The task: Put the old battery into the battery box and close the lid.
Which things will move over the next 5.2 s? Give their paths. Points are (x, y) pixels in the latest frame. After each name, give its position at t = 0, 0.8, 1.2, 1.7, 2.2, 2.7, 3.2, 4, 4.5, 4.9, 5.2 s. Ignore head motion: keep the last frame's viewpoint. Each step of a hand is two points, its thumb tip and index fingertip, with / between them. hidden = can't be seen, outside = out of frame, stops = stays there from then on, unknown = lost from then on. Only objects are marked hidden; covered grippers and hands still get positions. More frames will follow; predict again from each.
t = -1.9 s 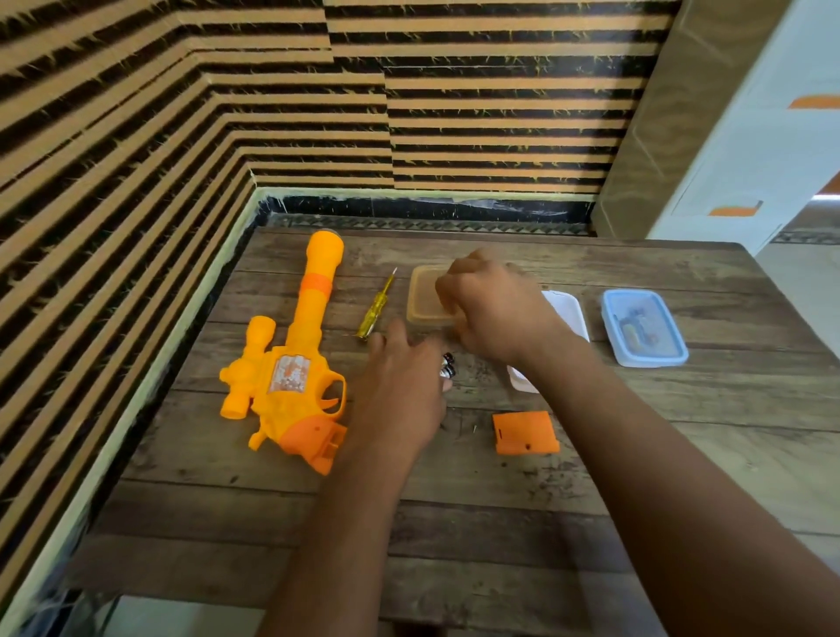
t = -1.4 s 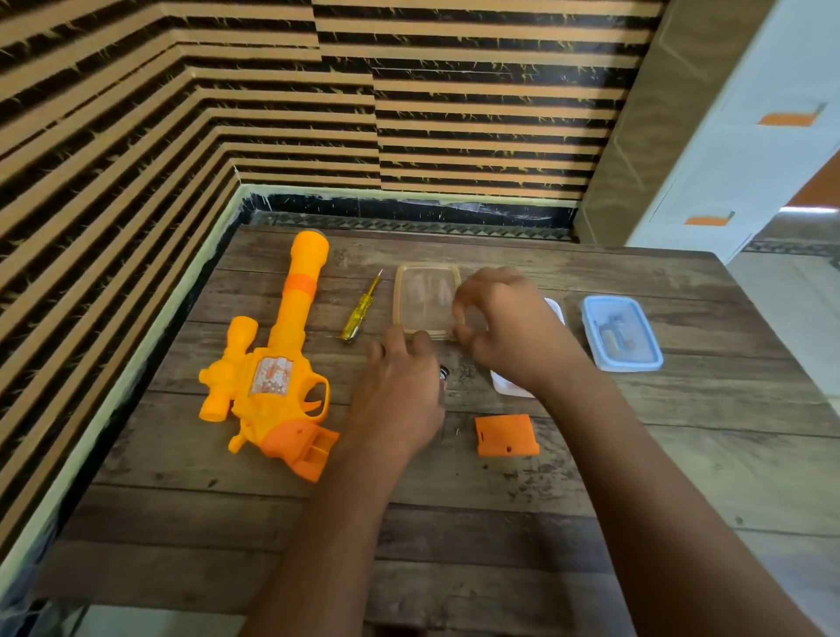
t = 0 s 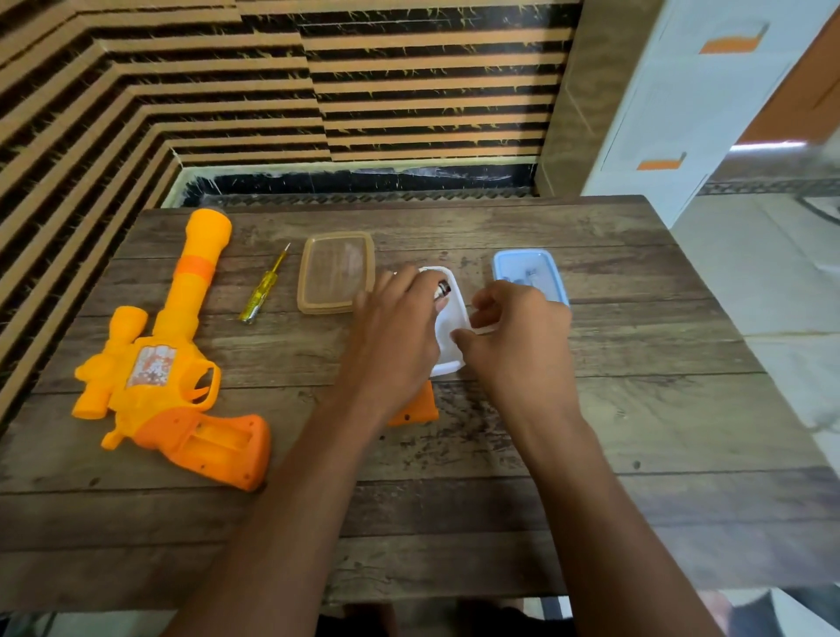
beige translucent lid: (336, 272) (336, 272) (336, 272) (341, 282) (338, 274) (402, 307) (415, 311) (397, 303) (433, 325) (428, 324) (411, 323)
larger white plastic box: (444, 322) (444, 322) (444, 322) (444, 322) (444, 322) (444, 322) (413, 319) (392, 310) (425, 329) (419, 327) (399, 327)
bunch of gold and black batteries: (440, 289) (441, 324) (426, 329) (426, 329) (426, 329) (426, 329) (426, 329) (401, 319) (427, 355) (423, 354) (408, 353)
left hand: (431, 299)/(438, 288) (427, 304)/(427, 283) (395, 277)/(407, 275) (376, 317)/(342, 329) (372, 297)/(327, 280) (447, 347)/(394, 284) (383, 291)/(370, 276) (349, 248)/(365, 291) (397, 259)/(412, 309) (390, 251)/(426, 290) (369, 242)/(390, 310)
right hand: (468, 331)/(473, 318) (467, 322)/(471, 312) (467, 323)/(471, 313) (480, 321)/(479, 313) (469, 320)/(468, 316) (482, 308)/(466, 322) (452, 299)/(456, 313) (434, 280)/(437, 285) (487, 242)/(475, 316) (481, 221)/(474, 301) (440, 235)/(449, 307)

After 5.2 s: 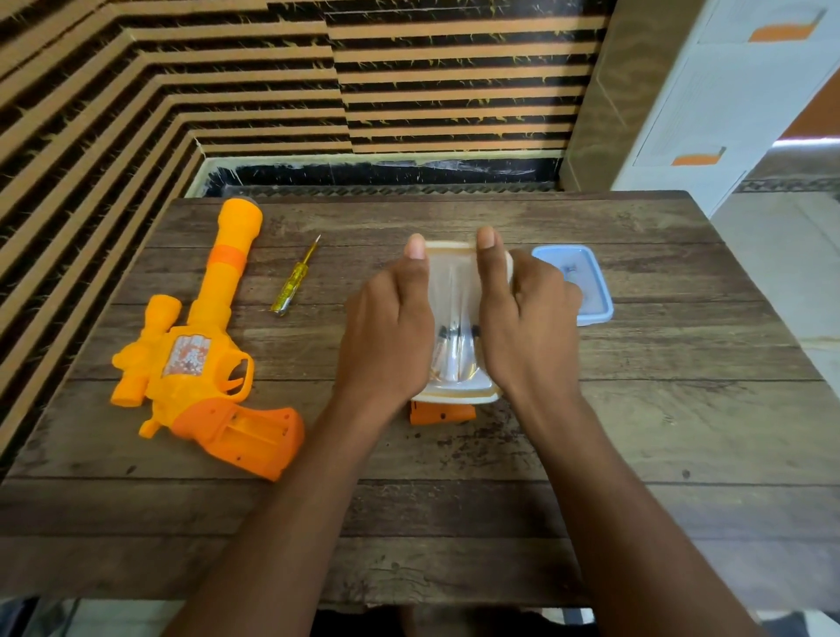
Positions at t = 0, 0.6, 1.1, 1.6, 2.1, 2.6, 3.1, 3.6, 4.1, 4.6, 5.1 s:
beige translucent lid: (455, 320) (446, 281) (453, 259) (459, 250) (463, 251) (461, 243) stops
larger white plastic box: (455, 326) (446, 287) (453, 267) (459, 261) stops
bunch of gold and black batteries: (455, 352) (450, 313) (442, 283) (450, 275) (452, 274) hidden hidden hidden hidden hidden hidden
blue plastic lid: (575, 280) (575, 280) (575, 280) (575, 280) (571, 257) (476, 228) (443, 229) (434, 229) (407, 223) (418, 232) (403, 239)
smaller white plastic box: (577, 285) (577, 285) (577, 285) (568, 278) (559, 273) (462, 242) (431, 247) (421, 248) (399, 244) (409, 252) (397, 257)
left hand: (415, 236)/(434, 307) (418, 255)/(431, 267) (461, 288)/(438, 263) (452, 290)/(442, 256) (447, 284)/(414, 237) (450, 250)/(461, 236) (433, 249)/(441, 245) (423, 249)/(429, 240) (392, 240)/(401, 241) (397, 243)/(409, 246) (376, 244)/(391, 240)
right hand: (491, 229)/(497, 305) (477, 247)/(492, 312) (489, 271)/(487, 273) (518, 283)/(518, 269) (556, 284)/(563, 262) (503, 250)/(491, 227) (480, 259)/(459, 242) (470, 267)/(455, 251) (481, 281)/(457, 244) (496, 297)/(461, 247) (487, 299)/(444, 248)

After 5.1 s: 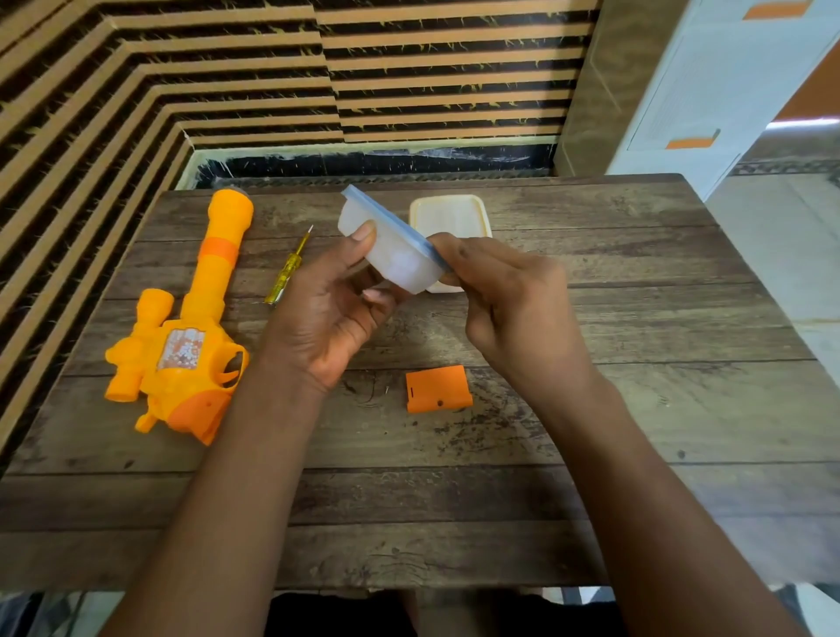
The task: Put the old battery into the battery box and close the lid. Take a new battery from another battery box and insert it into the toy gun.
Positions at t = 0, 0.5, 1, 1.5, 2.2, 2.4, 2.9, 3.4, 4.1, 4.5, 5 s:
blue plastic lid: (396, 226) (392, 228) (386, 244) (487, 208) (516, 253) stops
smaller white plastic box: (390, 244) (386, 247) (376, 281) (391, 281) (379, 272) (382, 276) (513, 271) (522, 274) (558, 328) (558, 329) (533, 334)
AA battery: hidden hidden (388, 282) (401, 292) (389, 284) (391, 286) (498, 292) (599, 298) (626, 277) (624, 284) (556, 279)
AA battery: hidden hidden (377, 275) (386, 296) (376, 286) (380, 287) (497, 293) (610, 299) (638, 293) hidden hidden
left hand: (369, 232)/(384, 228) (357, 232)/(380, 227) (349, 229)/(393, 250) (366, 240)/(416, 267) (353, 232)/(401, 261) (359, 234)/(405, 263) (522, 223)/(498, 241) (480, 229)/(498, 254) (537, 303)/(519, 305) (538, 288)/(508, 311) (470, 272)/(471, 283)
right hand: (482, 286)/(438, 235) (475, 285)/(435, 233) (428, 284)/(421, 260) (537, 227)/(539, 208) (543, 289)/(531, 280) (533, 296)/(515, 282) (544, 234)/(495, 251) (594, 256)/(598, 244) (623, 253)/(605, 246) (617, 246)/(612, 251) (556, 256)/(547, 226)

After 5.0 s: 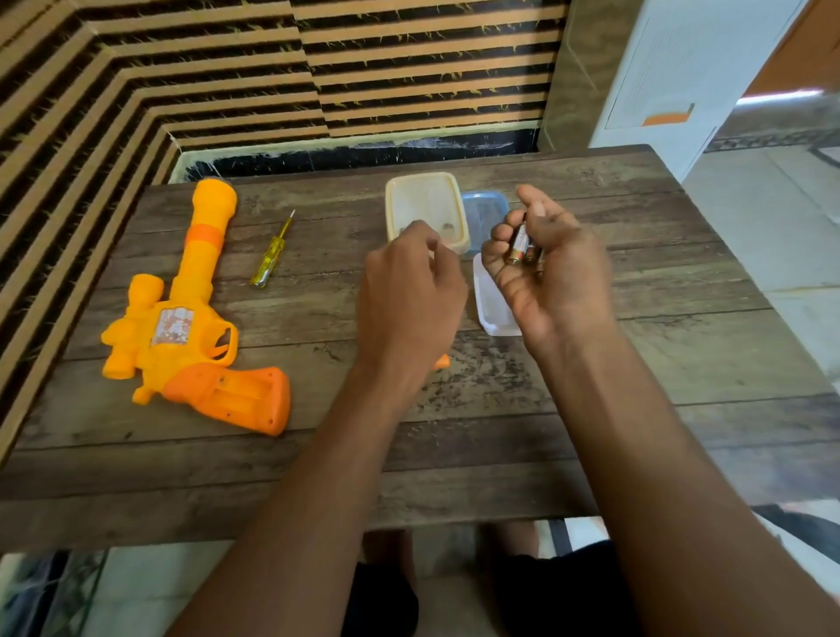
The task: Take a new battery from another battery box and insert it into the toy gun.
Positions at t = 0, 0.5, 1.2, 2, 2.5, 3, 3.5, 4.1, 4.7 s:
orange toy gun: (182, 319) (182, 319) (182, 319) (187, 296) (206, 286) (216, 276) (213, 275) (217, 272) (224, 273)
AA battery: (520, 242) (397, 296) (308, 318) (279, 312) (257, 325) (279, 325) (382, 274) (385, 275) (308, 302)
AA battery: hidden hidden hidden (335, 288) hidden hidden hidden (414, 294) (362, 279)
left hand: (438, 238)/(441, 250) (269, 279)/(280, 276) (220, 316)/(143, 305) (214, 281)/(156, 313) (219, 293)/(212, 288) (234, 288)/(251, 276) (224, 282)/(234, 272) (232, 278)/(239, 272) (240, 280)/(257, 275)
right hand: (519, 220)/(508, 192) (394, 276)/(379, 272) (306, 278)/(304, 301) (284, 274)/(287, 289) (258, 300)/(266, 305) (280, 310)/(287, 303) (369, 227)/(346, 257) (401, 249)/(383, 275) (297, 269)/(321, 276)

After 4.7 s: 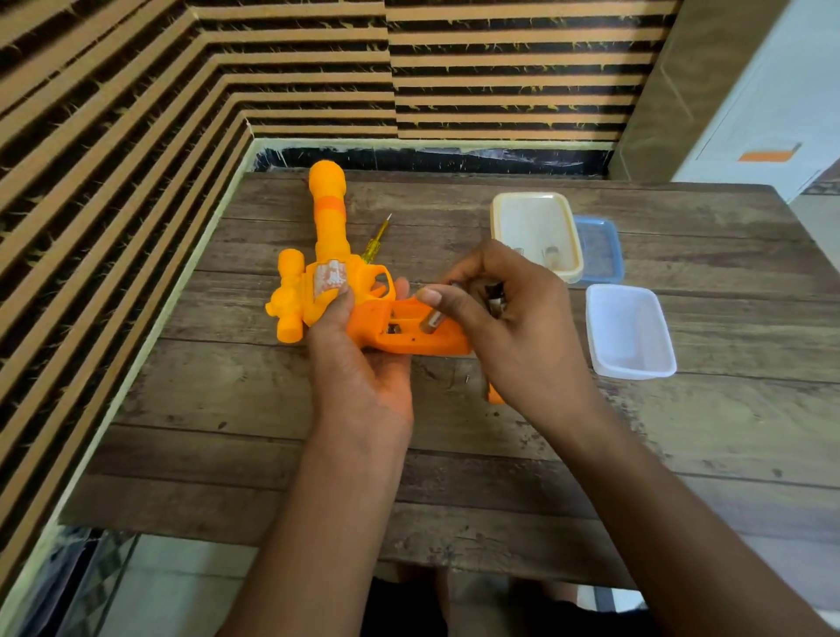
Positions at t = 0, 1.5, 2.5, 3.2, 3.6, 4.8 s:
AA battery: (434, 319) (402, 336) (412, 344) stops
AA battery: (496, 302) (477, 314) (469, 282) (422, 318) (416, 328) hidden
left hand: (354, 284)/(362, 278) (354, 290)/(350, 275) (358, 291)/(344, 277) (357, 292)/(362, 285) (364, 297)/(367, 286) (365, 297)/(371, 287)
right hand: (430, 284)/(450, 293) (420, 327)/(464, 337) (459, 285)/(468, 268) (428, 321)/(408, 302) (425, 316)/(395, 298) (410, 324)/(407, 314)

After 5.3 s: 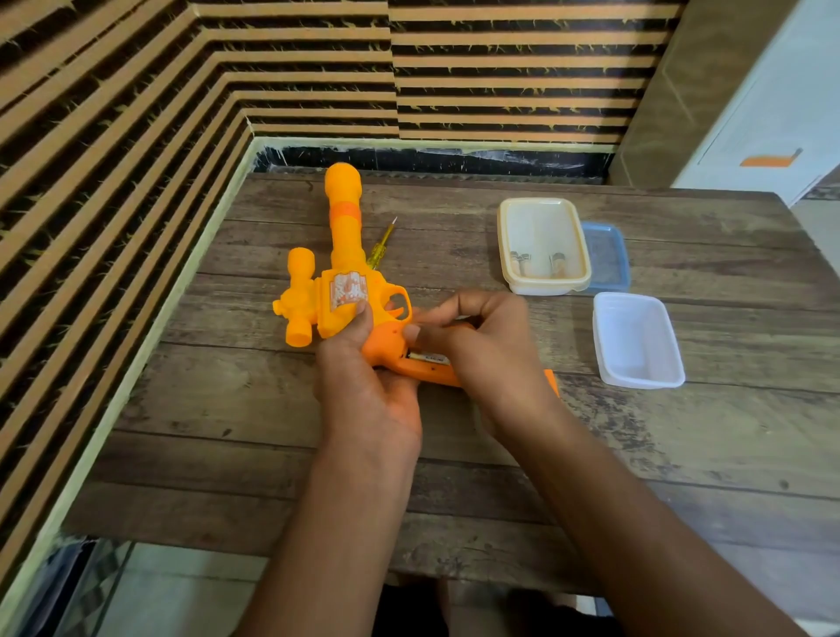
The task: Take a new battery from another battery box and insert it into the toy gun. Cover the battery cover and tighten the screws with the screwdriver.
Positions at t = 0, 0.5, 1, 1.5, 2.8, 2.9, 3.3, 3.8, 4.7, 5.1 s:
AA battery: (427, 357) (428, 357) (429, 356) (430, 356) (429, 348) (429, 346) (435, 348) (434, 350) (427, 345) (420, 333)
AA battery: hidden hidden hidden (431, 347) (429, 335) (432, 334) (439, 336) (437, 336) (429, 332) (425, 321)
orange battery cover: (551, 382) (551, 382) (551, 382) (551, 382) (551, 382) (551, 382) (523, 389) (522, 378) (484, 348) (471, 347)
left hand: (375, 303)/(375, 291) (374, 304)/(373, 295) (377, 304)/(374, 296) (378, 304)/(371, 293) (374, 298)/(368, 287) (379, 298)/(368, 286) (403, 321)/(380, 286) (405, 319)/(379, 290) (410, 316)/(387, 285) (415, 311)/(406, 288)
right hand: (408, 337)/(415, 335) (409, 341)/(424, 344) (411, 340)/(421, 342) (413, 339)/(424, 340) (440, 310)/(450, 305) (474, 309)/(475, 306) (538, 393)/(511, 358) (523, 385)/(519, 356) (467, 358)/(462, 328) (443, 358)/(464, 338)

